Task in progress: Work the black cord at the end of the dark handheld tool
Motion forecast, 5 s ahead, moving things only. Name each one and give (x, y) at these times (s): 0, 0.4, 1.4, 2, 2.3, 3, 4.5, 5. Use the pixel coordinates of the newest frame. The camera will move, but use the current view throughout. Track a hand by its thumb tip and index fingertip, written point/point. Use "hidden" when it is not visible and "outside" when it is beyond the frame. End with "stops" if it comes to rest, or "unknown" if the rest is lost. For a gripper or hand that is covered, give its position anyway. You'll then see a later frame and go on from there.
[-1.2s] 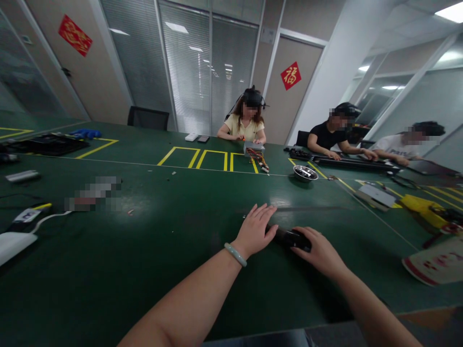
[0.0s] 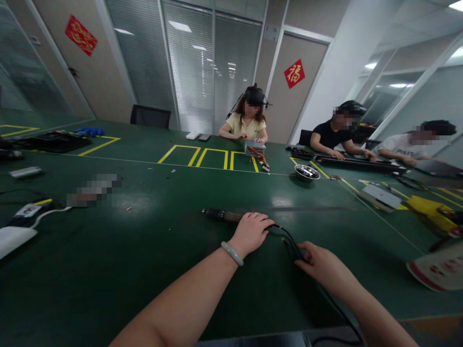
dark electric screwdriver with black cord: (235, 218) (232, 217) (234, 216) (235, 217) (235, 217) (234, 217) (226, 221) (226, 220)
left hand: (269, 230)/(276, 223) (266, 228)/(272, 222) (270, 228)/(271, 222) (270, 226)/(270, 224) (272, 226)/(270, 223) (267, 227)/(265, 220) (262, 229)/(262, 226) (263, 229)/(261, 226)
right hand: (299, 260)/(296, 250) (287, 254)/(287, 256) (278, 228)/(277, 229) (277, 231)/(275, 232) (278, 230)/(276, 231) (275, 229)/(274, 229) (270, 231)/(269, 232) (268, 230)/(268, 231)

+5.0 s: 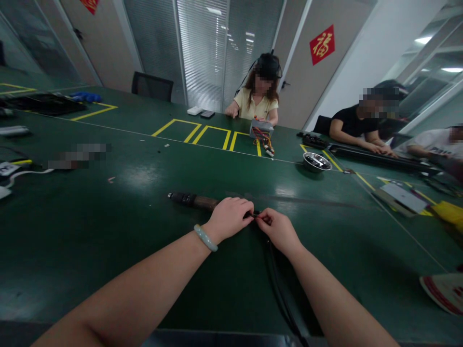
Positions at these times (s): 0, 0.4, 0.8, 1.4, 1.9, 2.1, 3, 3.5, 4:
dark electric screwdriver with black cord: (211, 203) (211, 204) (212, 204) (212, 204) (211, 204) (210, 203) (214, 204) (283, 215) (355, 225)
left hand: (252, 218)/(251, 215) (252, 218)/(253, 216) (253, 219)/(253, 216) (252, 218)/(253, 216) (251, 217)/(251, 216) (251, 216)/(250, 215) (254, 217)/(257, 209) (253, 217)/(259, 207) (257, 223)/(258, 205)

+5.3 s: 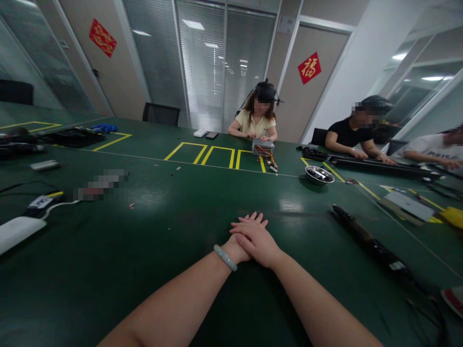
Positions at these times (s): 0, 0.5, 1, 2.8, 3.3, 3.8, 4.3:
dark electric screwdriver with black cord: (367, 241) (367, 241) (367, 241) (366, 241) (351, 242) (250, 225) (225, 221)
right hand: (238, 237)/(231, 232) (239, 238)/(232, 235) (239, 238)/(232, 235) (378, 260)/(388, 254) (371, 265)/(375, 254) (278, 238)/(273, 224) (249, 233)/(245, 212)

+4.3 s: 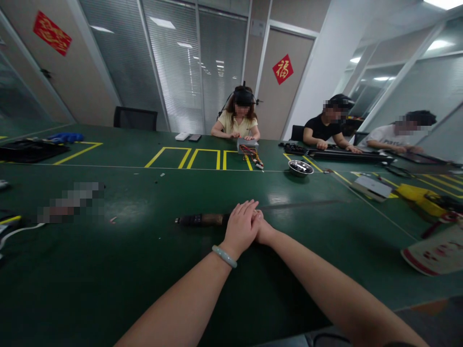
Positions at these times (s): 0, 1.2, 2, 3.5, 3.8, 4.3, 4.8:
left hand: (259, 216)/(261, 204) (252, 221)/(256, 218) stops
right hand: (243, 229)/(236, 210) (266, 233)/(272, 231) (262, 236)/(260, 231) (261, 222)/(261, 222) stops

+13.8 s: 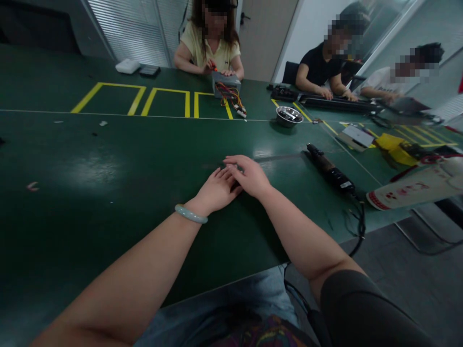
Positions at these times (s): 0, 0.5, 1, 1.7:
dark electric screwdriver with black cord: (329, 170) (327, 167) (289, 171) (187, 184)
right hand: (231, 167)/(224, 163) (326, 169)/(336, 164) unknown

